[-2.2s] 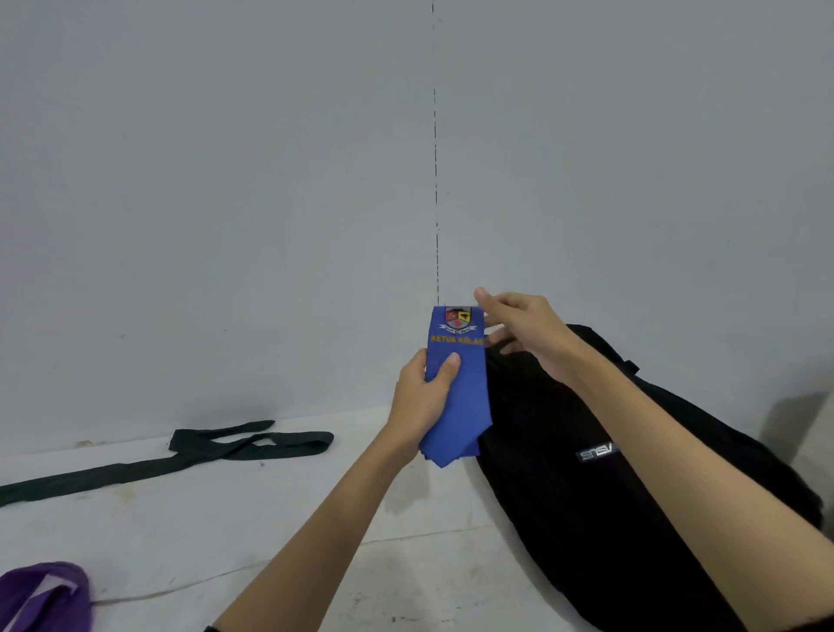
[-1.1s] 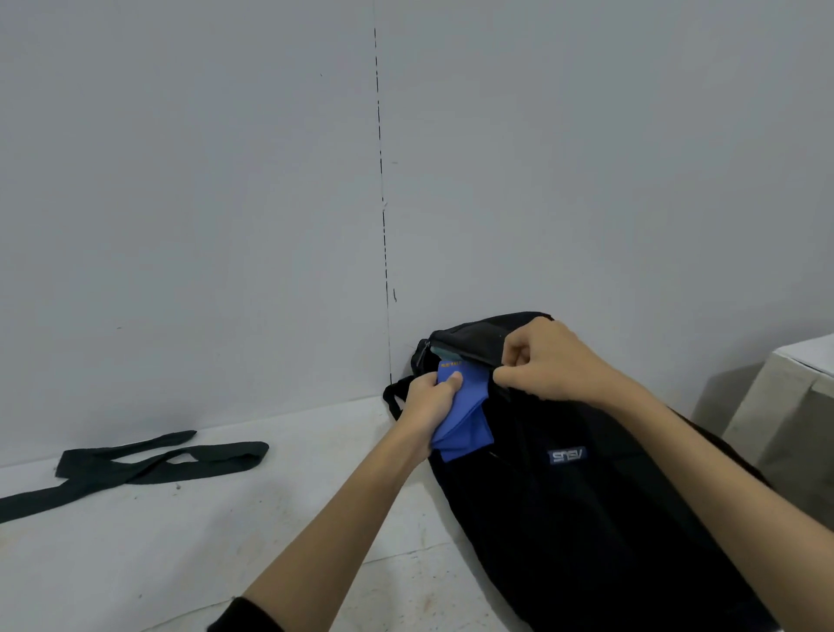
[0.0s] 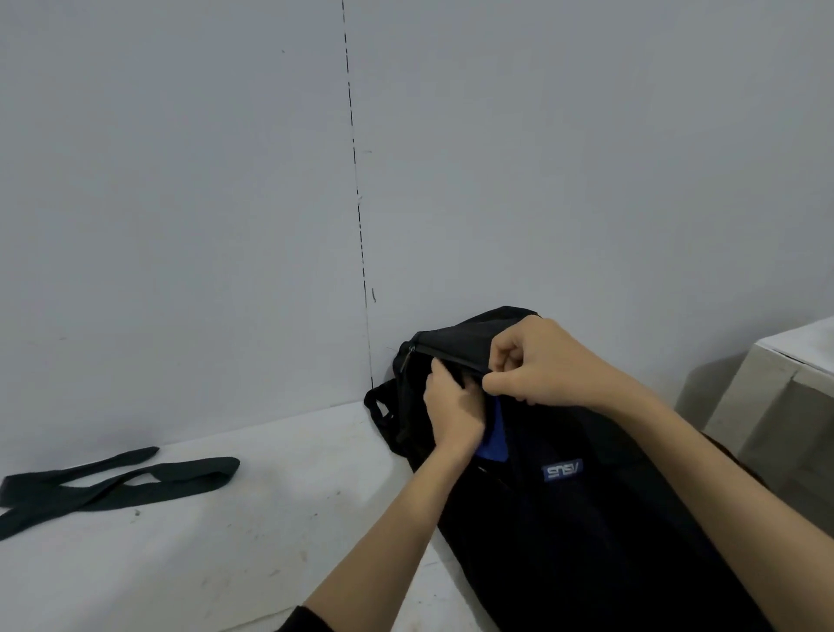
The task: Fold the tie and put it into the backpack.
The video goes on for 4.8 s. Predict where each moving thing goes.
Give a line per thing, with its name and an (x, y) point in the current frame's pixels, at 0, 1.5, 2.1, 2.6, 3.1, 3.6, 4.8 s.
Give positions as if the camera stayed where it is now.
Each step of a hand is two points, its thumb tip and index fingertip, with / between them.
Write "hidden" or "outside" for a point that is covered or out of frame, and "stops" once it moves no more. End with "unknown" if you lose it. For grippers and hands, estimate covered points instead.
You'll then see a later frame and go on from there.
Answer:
dark green tie with crest: (91, 495) (91, 495) outside (185, 262) (209, 225) (139, 61) (225, 162)
black ASUS backpack: (580, 489) (462, 410) stops
left hand: (471, 369)/(464, 364) (172, 496)/(185, 482) (93, 497)/(89, 482) (131, 297)/(138, 309) (222, 99)/(226, 108) (188, 113)/(211, 153) (205, 40)/(246, 104)
right hand: (484, 379)/(501, 382) (315, 428)/(339, 442) (241, 461)/(224, 467) (283, 271)/(275, 267) (247, 76)/(248, 141) (291, 84)/(308, 96) outside

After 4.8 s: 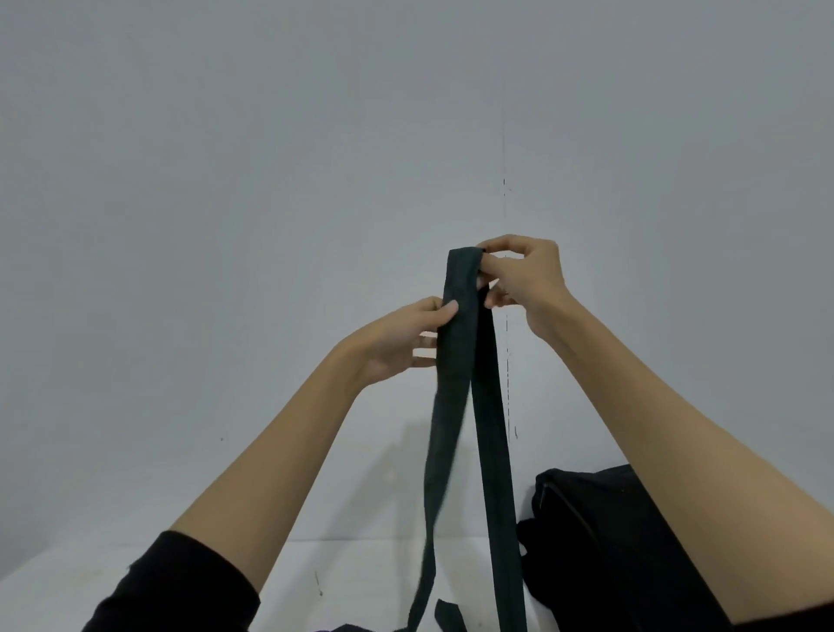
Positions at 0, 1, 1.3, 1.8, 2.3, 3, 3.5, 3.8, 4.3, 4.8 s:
dark green tie with crest: (456, 352) (440, 356) (471, 398) (468, 427) (442, 438) (460, 424) (454, 452) (480, 465) (490, 467) (504, 463)
left hand: (457, 300)/(465, 320) (436, 245)/(450, 279) (460, 328)/(482, 345) (456, 319)/(479, 317) (427, 323)/(447, 315) (434, 350)/(446, 347) (441, 367)/(432, 353) (440, 401)/(457, 388) (439, 469)/(457, 467) (438, 493)/(446, 484)
right hand: (474, 258)/(474, 254) (444, 299)/(440, 313) (456, 247)/(447, 259) (446, 285)/(444, 326) (434, 371)/(435, 389) (438, 338)/(427, 362) (442, 333)/(435, 358) (456, 330)/(457, 353) (474, 317)/(473, 338) (495, 312)/(494, 320)

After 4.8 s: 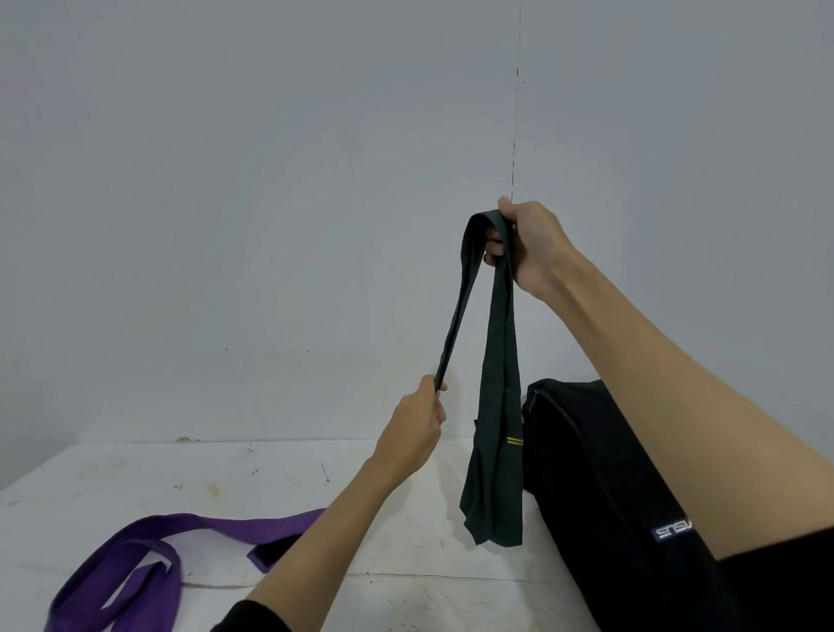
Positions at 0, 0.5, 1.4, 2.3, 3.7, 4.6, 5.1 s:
dark green tie with crest: (499, 358) (490, 353) (462, 375) (449, 366) (464, 379) (452, 398) (445, 386)
left hand: (434, 393)/(442, 386) (471, 342)/(473, 315) (462, 259)/(474, 275) (398, 266)/(415, 305) (449, 307)/(475, 306) (461, 313)/(468, 313) (455, 306)/(474, 304)
right hand: (499, 213)/(498, 219) (482, 220)/(475, 228) (469, 228)/(467, 226) (436, 286)/(422, 303) (447, 275)/(441, 292) (437, 270)/(461, 291) (444, 266)/(450, 268)

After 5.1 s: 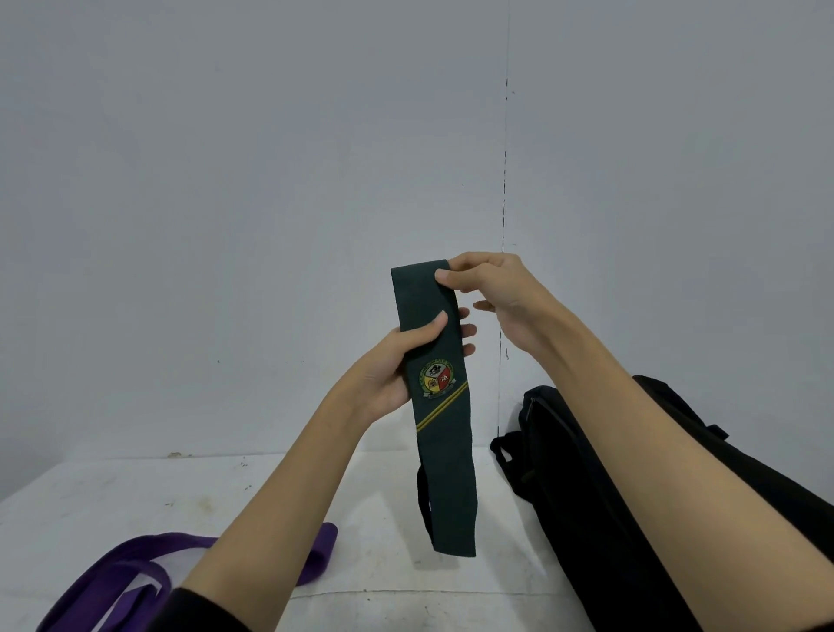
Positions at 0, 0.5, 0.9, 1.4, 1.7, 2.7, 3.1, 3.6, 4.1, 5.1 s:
dark green tie with crest: (440, 397) (440, 417) (439, 375) (447, 371) (450, 363) (446, 374) (461, 396) (451, 410) (424, 461) (435, 447)
left hand: (449, 317)/(468, 314) (456, 322)/(468, 309) (465, 396)/(479, 374) (455, 475)/(479, 450) (447, 479)/(460, 455) (450, 346)/(452, 342) (472, 383)/(484, 375) (451, 418)/(462, 405) (432, 398)/(437, 381) (431, 402)/(435, 385)
right hand: (437, 276)/(443, 278) (432, 285)/(444, 279) (444, 267)/(476, 244) (460, 243)/(486, 224) (470, 236)/(492, 220) (446, 260)/(468, 243) (455, 255)/(479, 236) (487, 293)/(507, 271) (465, 388)/(452, 377) (447, 398)/(429, 380)

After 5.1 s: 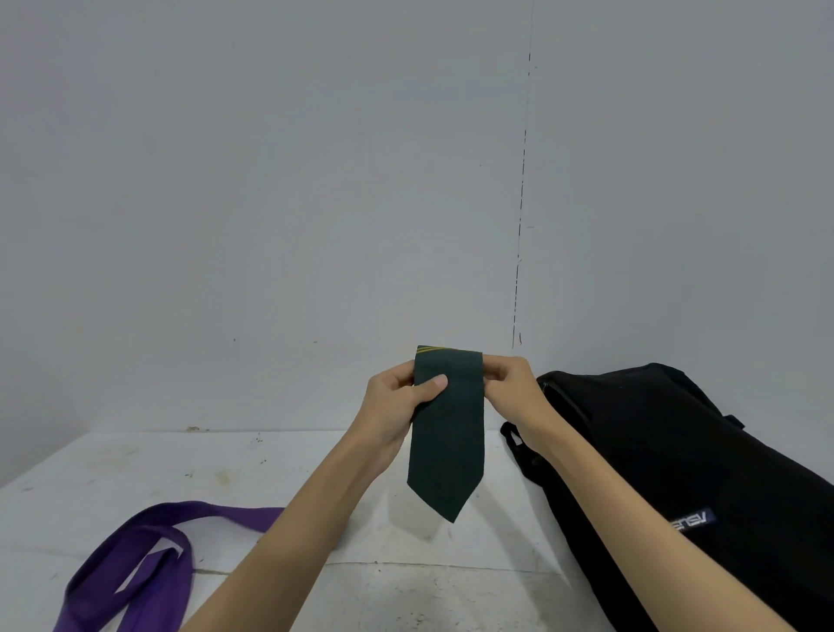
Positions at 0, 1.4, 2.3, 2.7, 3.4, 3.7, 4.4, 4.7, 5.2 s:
dark green tie with crest: (448, 426) (465, 414) (479, 379) (475, 382) (473, 392) (472, 390) (478, 397) (478, 390) (466, 388)
left hand: (445, 381)/(450, 365) (440, 366)/(466, 386) (472, 394)/(454, 390) (471, 387)/(456, 373) (467, 381)/(466, 364) (464, 379)/(464, 367) (475, 399)/(478, 378) (475, 413)/(479, 394) (484, 392)/(480, 379)
right hand: (461, 379)/(443, 360) (460, 337)/(448, 346) (492, 314)/(496, 318) (477, 322)/(481, 318) (466, 332)/(467, 317) (467, 332)/(470, 318) (467, 322)/(468, 324) (472, 312)/(476, 313) (458, 314)/(461, 312)

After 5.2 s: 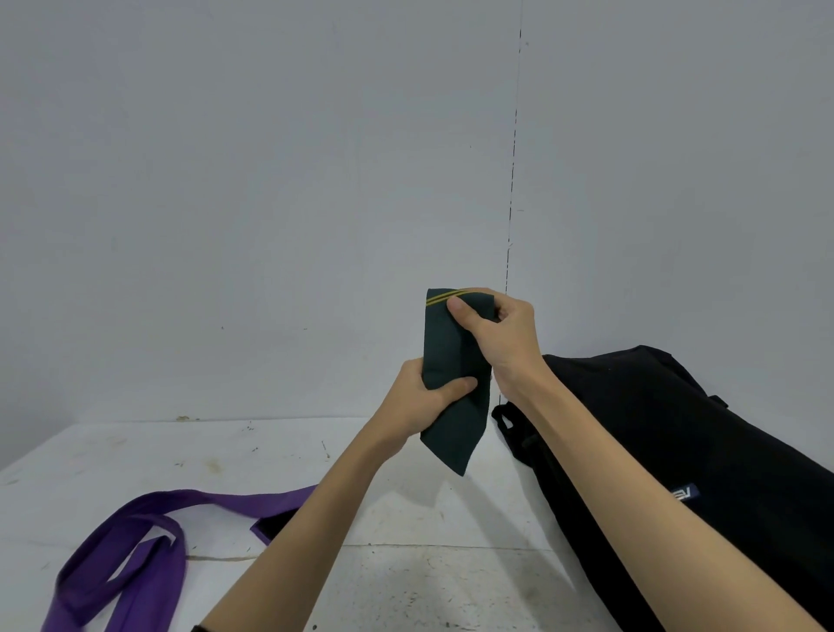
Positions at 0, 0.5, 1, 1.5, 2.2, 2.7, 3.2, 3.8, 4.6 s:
dark green tie with crest: (456, 371) (473, 369) (510, 377) (508, 408) (566, 432) hidden hidden hidden hidden
black ASUS backpack: (672, 483) (672, 483) (672, 483) (672, 483) (668, 458) (666, 448) (677, 470) (693, 506) (578, 455)
left hand: (474, 375)/(470, 363) (481, 370)/(478, 369) (518, 380)/(490, 321) (513, 401)/(501, 367) (573, 415)/(564, 391) (593, 391)/(606, 387) (588, 419)/(595, 412) (614, 483)/(613, 484) (253, 538)/(250, 482)
right hand: (448, 298)/(451, 295) (471, 290)/(474, 292) (506, 303)/(510, 309) (521, 345)/(543, 352) (596, 386)/(587, 378) (587, 388)/(586, 374) (575, 399)/(579, 389) (580, 419)/(579, 420) (298, 519)/(298, 484)

